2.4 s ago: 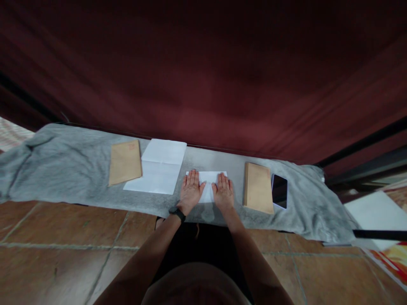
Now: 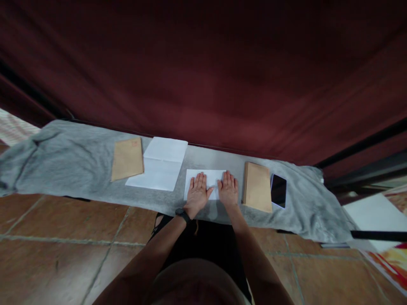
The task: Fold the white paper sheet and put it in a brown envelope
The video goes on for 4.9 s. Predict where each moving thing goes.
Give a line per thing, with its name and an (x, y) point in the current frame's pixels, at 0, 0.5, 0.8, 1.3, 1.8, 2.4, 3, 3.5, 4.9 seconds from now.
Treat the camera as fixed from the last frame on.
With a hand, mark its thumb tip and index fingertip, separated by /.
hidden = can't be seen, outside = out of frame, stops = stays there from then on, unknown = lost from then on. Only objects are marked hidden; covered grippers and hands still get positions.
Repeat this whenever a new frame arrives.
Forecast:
folded white paper sheet: (206, 185) (207, 185) (208, 184) (208, 184) (207, 185) (207, 184) (206, 176) (203, 190) (203, 187)
left hand: (212, 188)/(206, 176) (209, 187)/(203, 175) (205, 188)/(203, 175) (208, 189)/(202, 176) (199, 192)/(191, 180) (195, 195)/(188, 183) (184, 195)/(183, 181) (190, 201)/(193, 195) (208, 196)/(202, 182)
right hand: (220, 182)/(225, 173) (213, 183)/(215, 175) (208, 187)/(209, 178) (213, 190)/(217, 179) (222, 193)/(227, 183) (225, 190)/(229, 187) (220, 196)/(215, 191) (215, 203)/(211, 196) (211, 200)/(212, 187)

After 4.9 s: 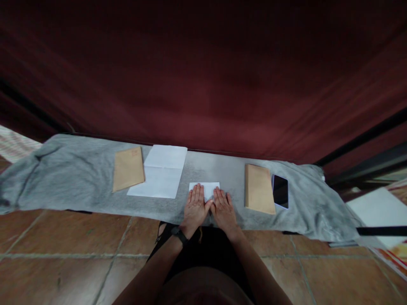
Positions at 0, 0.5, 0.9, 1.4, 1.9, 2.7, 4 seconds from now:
left hand: (210, 201)/(203, 187) (201, 201)/(192, 188) (199, 201)/(190, 189) (203, 200)/(198, 187) (223, 199)/(223, 189) (202, 195)/(199, 183) (196, 196)/(191, 185)
right hand: (213, 205)/(213, 192) (217, 203)/(219, 191) (215, 200)/(216, 189) (211, 208)/(209, 197) (213, 215)/(209, 204) (212, 209)/(209, 199) (214, 209)/(216, 196)

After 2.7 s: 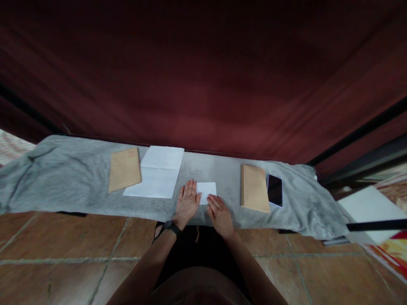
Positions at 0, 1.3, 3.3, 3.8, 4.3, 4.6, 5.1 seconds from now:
folded white paper sheet: (202, 193) (201, 196) (210, 189) (201, 193) (198, 189) (197, 190) (196, 192)
right hand: (209, 208)/(206, 199) (211, 208)/(212, 195) (215, 193)/(210, 193) (215, 204)/(211, 202) (202, 197)/(200, 187) (203, 196)/(203, 185) (212, 193)/(215, 182)

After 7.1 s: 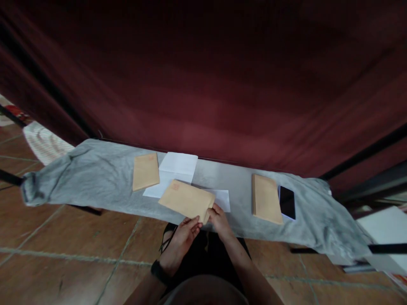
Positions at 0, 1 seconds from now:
brown envelope: (187, 201) (203, 205)
left hand: (202, 219)/(197, 220) (210, 224)/(216, 196)
right hand: (206, 210)/(204, 207) (225, 211)/(223, 205)

